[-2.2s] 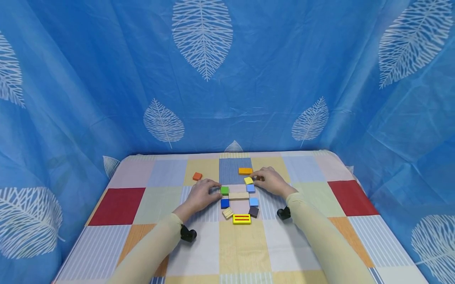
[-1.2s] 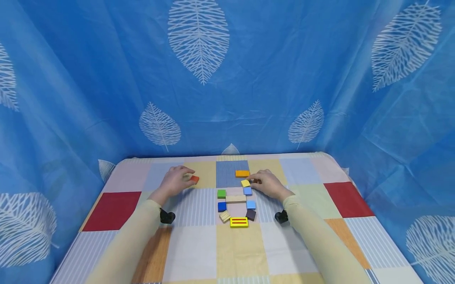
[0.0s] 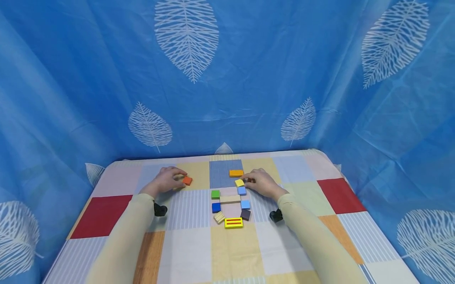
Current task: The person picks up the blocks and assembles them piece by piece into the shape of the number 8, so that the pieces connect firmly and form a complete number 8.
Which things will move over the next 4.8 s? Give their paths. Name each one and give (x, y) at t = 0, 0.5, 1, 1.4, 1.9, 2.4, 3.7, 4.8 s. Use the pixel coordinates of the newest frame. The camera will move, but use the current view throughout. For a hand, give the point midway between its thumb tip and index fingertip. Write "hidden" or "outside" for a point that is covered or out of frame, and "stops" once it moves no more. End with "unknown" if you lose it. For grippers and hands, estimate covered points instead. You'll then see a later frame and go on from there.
red-orange square block: (188, 181) (188, 182) (190, 182) (203, 185) (212, 184) (215, 185) stops
left hand: (187, 181) (186, 181) (188, 183) (201, 185) (212, 185) (215, 186) stops

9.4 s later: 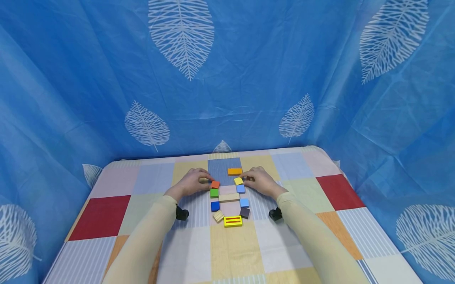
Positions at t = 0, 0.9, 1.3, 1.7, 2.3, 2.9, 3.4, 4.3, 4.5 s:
right hand: (243, 181) (243, 181) (243, 181) (246, 178) (247, 170) (243, 171) stops

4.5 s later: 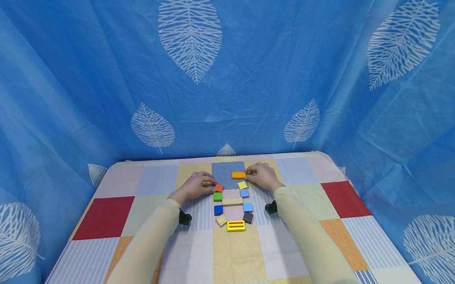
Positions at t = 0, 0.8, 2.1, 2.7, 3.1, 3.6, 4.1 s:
orange rectangular block: (239, 175) (238, 174) (229, 181) stops
right hand: (246, 176) (245, 176) (236, 181) stops

